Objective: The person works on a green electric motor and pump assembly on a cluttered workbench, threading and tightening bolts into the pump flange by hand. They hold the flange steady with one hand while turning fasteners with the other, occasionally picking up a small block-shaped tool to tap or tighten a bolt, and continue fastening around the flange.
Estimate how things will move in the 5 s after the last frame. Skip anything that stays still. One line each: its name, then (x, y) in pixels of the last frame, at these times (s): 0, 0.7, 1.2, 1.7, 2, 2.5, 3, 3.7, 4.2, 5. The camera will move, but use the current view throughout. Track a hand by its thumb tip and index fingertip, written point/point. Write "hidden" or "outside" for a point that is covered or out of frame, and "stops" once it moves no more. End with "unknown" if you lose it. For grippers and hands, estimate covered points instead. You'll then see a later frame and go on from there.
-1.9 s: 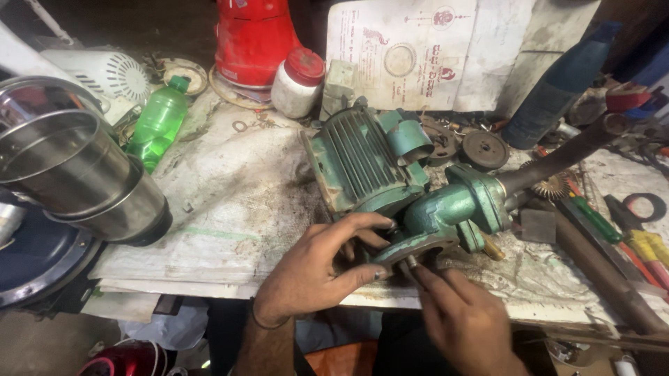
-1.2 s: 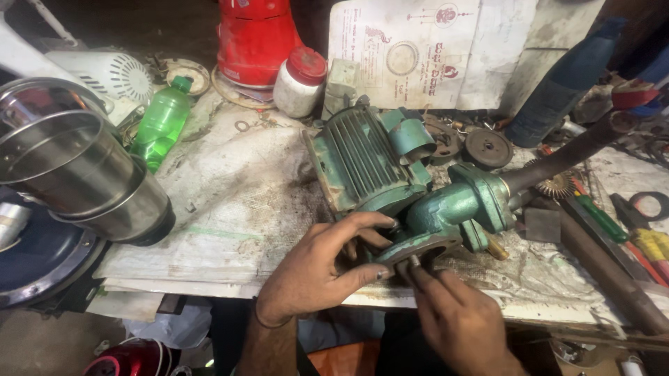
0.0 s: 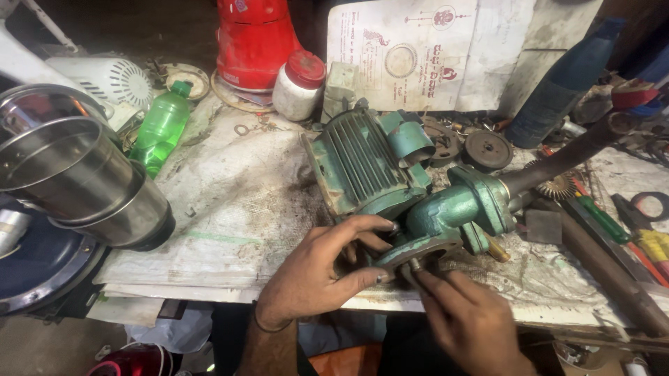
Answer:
right hand: (425, 297)/(418, 269) (429, 300)/(422, 270) (440, 296)/(425, 266) (437, 305)/(423, 272) (435, 305)/(421, 272) (431, 298)/(421, 266) (424, 295)/(418, 267) (427, 298)/(421, 273) (424, 295)/(418, 270) (413, 299)/(410, 273)

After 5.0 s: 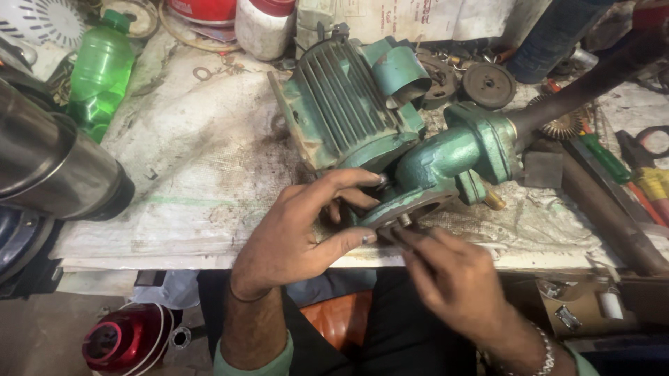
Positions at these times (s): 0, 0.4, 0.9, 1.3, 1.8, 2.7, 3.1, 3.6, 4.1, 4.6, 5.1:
small dark folded sandpaper piece: (391, 234) (406, 233) (418, 228) (414, 240) (391, 232) (393, 232) (399, 236) (415, 226) (404, 238) (407, 233) (415, 227)
left hand: (372, 242)/(375, 177) (370, 243)/(375, 178) (374, 242)/(380, 174) (377, 246)/(383, 176) (373, 242)/(379, 176) (376, 240)/(380, 174) (388, 237)/(391, 170) (399, 237)/(400, 167) (397, 241)/(400, 167) (395, 239)/(397, 165) (389, 233)/(393, 159)
right hand: (407, 254)/(403, 226) (414, 250)/(410, 222) (431, 251)/(429, 224) (416, 269)/(418, 232) (400, 261)/(397, 229) (396, 252)/(398, 233) (404, 255)/(406, 242) (419, 249)/(417, 226) (411, 256)/(410, 241) (408, 256)/(404, 232) (414, 254)/(414, 238)

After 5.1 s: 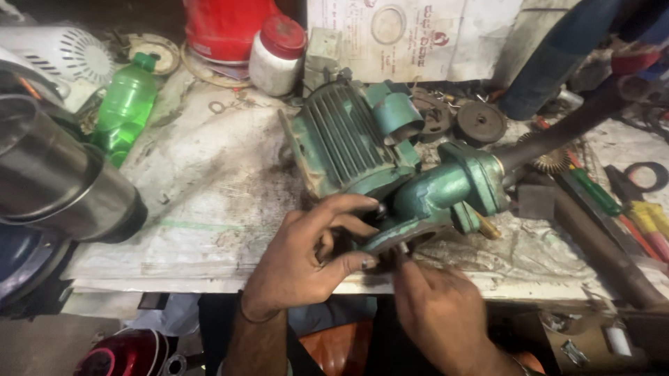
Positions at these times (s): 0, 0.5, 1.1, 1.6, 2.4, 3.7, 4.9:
small dark folded sandpaper piece: (396, 258) (381, 271) (369, 276) (385, 273) (416, 254) (544, 217) (560, 217)
left hand: (368, 264)/(371, 202) (360, 268)/(362, 193) (347, 272)/(344, 191) (367, 269)/(364, 177) (390, 261)/(385, 161) (411, 249)/(411, 165) (384, 235)/(386, 158)
right hand: (395, 283)/(394, 268) (372, 284)/(371, 274) (370, 292)/(371, 275) (387, 287)/(388, 268) (418, 276)/(413, 253) (554, 234)/(527, 216) (551, 238)/(535, 229)

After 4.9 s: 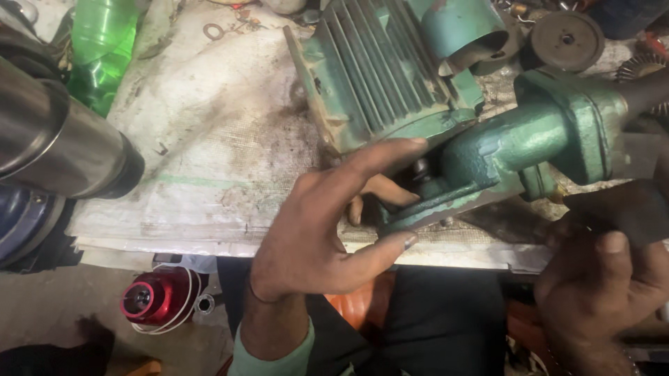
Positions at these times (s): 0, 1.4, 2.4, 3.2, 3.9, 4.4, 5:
small dark folded sandpaper piece: (621, 212) (627, 219) (576, 263) (555, 276) (572, 282) (566, 315) (527, 319)
left hand: (399, 237)/(407, 149) (430, 243)/(443, 157) (437, 269)/(449, 186) (442, 268)/(451, 189) (551, 308)/(570, 258) (518, 291)/(551, 262) (506, 316)/(531, 272)
right hand: (604, 237)/(584, 222) (611, 240)/(601, 224) (587, 294)/(594, 216) (569, 293)/(578, 225) (587, 302)/(579, 226) (559, 333)/(567, 298) (530, 333)/(538, 299)

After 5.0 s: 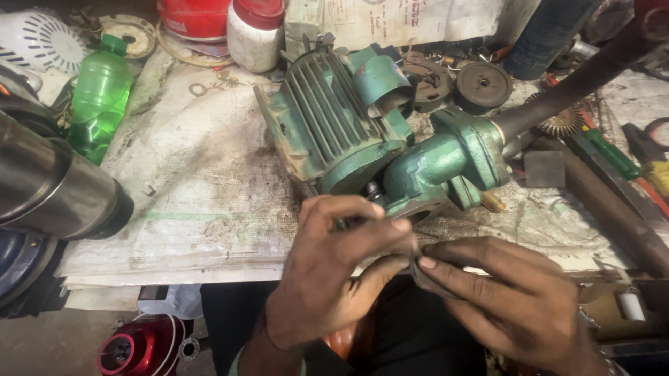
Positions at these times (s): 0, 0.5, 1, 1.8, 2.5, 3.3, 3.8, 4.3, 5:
small dark folded sandpaper piece: (420, 266) (372, 249) (373, 254) (377, 259) (367, 265) (382, 241) hidden hidden (384, 256)
left hand: (412, 270)/(398, 219) (360, 235)/(333, 163) (355, 239)/(338, 167) (361, 242)/(351, 176) (358, 235)/(344, 172) unknown
right hand: (434, 285)/(427, 251) (397, 261)/(377, 233) (380, 284)/(377, 233) (374, 291)/(387, 242) (368, 285)/(374, 242) (474, 245)/(454, 218) (471, 246)/(433, 220) (424, 245)/(417, 234) (385, 269)/(377, 248)

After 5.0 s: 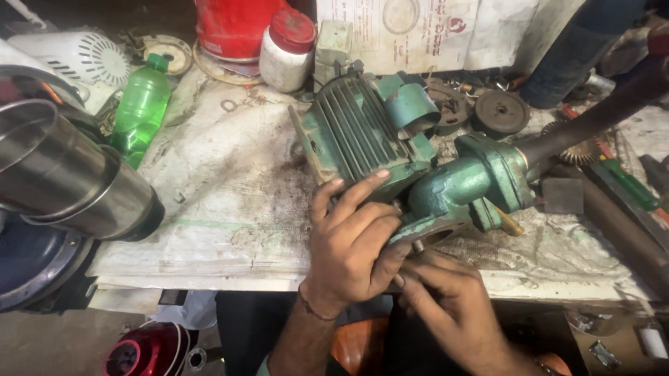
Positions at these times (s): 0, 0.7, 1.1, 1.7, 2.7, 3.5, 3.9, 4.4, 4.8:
small dark folded sandpaper piece: (403, 272) (422, 250) (413, 254) (403, 264) (410, 266) (417, 273) (416, 274) (420, 263) (406, 270)
left hand: (409, 235)/(395, 220) (403, 235)/(383, 228) (385, 223)/(379, 218) (384, 234)/(382, 232) (399, 237)/(404, 229) (415, 246)/(411, 240) (408, 246)/(409, 235) (407, 248)/(406, 237) (397, 245)/(399, 235)
right hand: (404, 284)/(398, 264) (431, 277)/(430, 247) (410, 277)/(415, 259) (405, 288)/(403, 275) (414, 284)/(409, 272) (420, 293)/(415, 283) (416, 296)/(417, 284) (441, 293)/(442, 261) (425, 308)/(413, 258)

